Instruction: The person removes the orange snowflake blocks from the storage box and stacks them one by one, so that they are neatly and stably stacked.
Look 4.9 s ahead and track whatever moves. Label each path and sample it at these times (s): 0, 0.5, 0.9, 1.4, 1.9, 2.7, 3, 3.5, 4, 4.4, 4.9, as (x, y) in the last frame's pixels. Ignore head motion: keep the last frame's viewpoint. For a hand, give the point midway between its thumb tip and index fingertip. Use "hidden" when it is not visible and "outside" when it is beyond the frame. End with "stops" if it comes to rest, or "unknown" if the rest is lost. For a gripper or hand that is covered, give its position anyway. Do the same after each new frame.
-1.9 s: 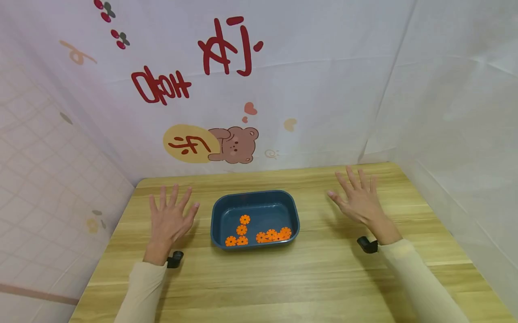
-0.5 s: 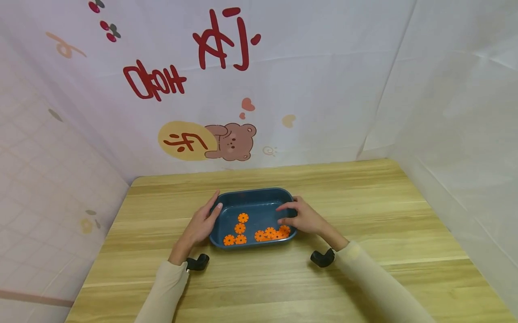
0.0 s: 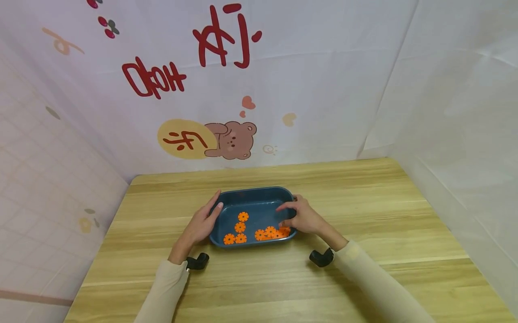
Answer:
orange snowflake block: (260, 235) (260, 235) (260, 235) (260, 235) (260, 235) (259, 235) (259, 236) (258, 236) (258, 230) (259, 228) (261, 216)
right hand: (278, 221) (275, 212) (266, 219) (261, 229) (259, 231) (259, 236) (259, 238) (256, 235) (256, 233) (260, 230) (260, 216)

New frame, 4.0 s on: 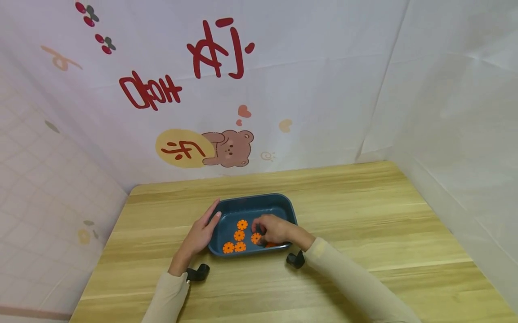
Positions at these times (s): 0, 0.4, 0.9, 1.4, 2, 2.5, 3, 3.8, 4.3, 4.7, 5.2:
orange snowflake block: (256, 239) (257, 237) (259, 225) (287, 202) (316, 204) (319, 211) (321, 204) (321, 210) stops
right hand: (255, 241) (258, 238) (258, 224) (288, 203) (317, 204) (322, 211) (324, 203) (314, 199) (275, 213) (264, 225) (269, 234)

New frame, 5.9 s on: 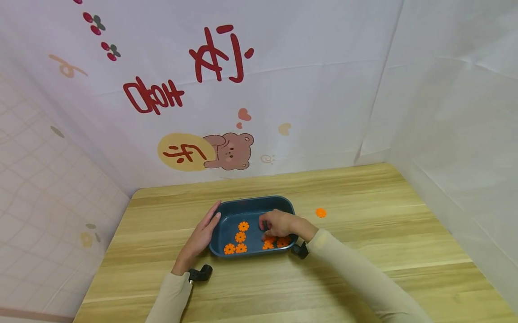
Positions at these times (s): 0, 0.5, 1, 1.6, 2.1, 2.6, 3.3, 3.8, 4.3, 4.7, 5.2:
orange snowflake block: (269, 239) (267, 236) (265, 235) (264, 233) (263, 226) (266, 223) (296, 210) (318, 203) (322, 208) stops
right hand: (262, 237) (266, 238) (265, 238) (261, 236) (261, 231) (263, 226) (295, 214) (317, 207) (321, 212) stops

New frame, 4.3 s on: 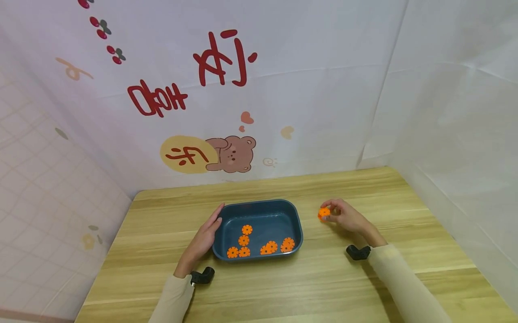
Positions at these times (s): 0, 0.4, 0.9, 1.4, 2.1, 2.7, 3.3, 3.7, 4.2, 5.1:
right hand: (323, 216) (322, 219) (322, 219) (322, 220) (296, 210) (258, 222) (263, 247) (262, 248) (256, 244) (258, 245)

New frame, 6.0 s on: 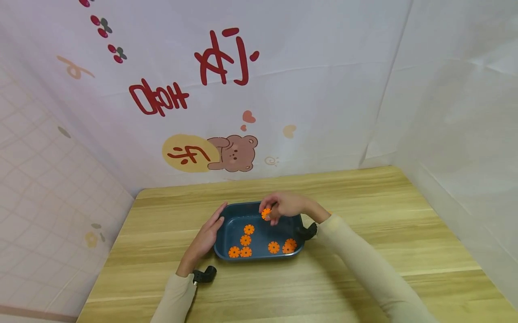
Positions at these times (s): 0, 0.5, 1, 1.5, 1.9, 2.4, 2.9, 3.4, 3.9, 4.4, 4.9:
orange snowflake block: (266, 214) (291, 209) (316, 204) (326, 208) (326, 212) stops
right hand: (265, 216) (289, 213) (315, 209) (327, 212) (325, 217) (324, 219) (324, 218) (325, 218) (312, 212) (279, 227) (274, 241)

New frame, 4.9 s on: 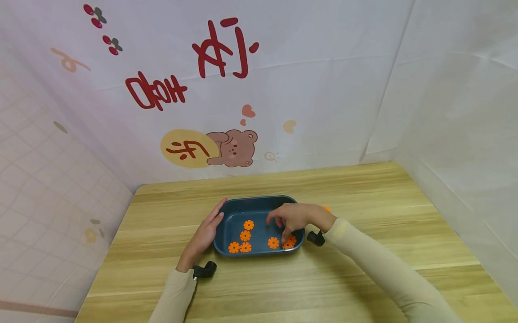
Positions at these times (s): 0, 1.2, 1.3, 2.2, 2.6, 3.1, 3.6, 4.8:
orange snowflake block: (287, 244) (276, 236) (275, 235) (273, 233) (273, 233) (273, 232) (271, 226) (309, 194)
right hand: (274, 236) (274, 236) (274, 235) (272, 235) (273, 235) (274, 233) (268, 225) (310, 195)

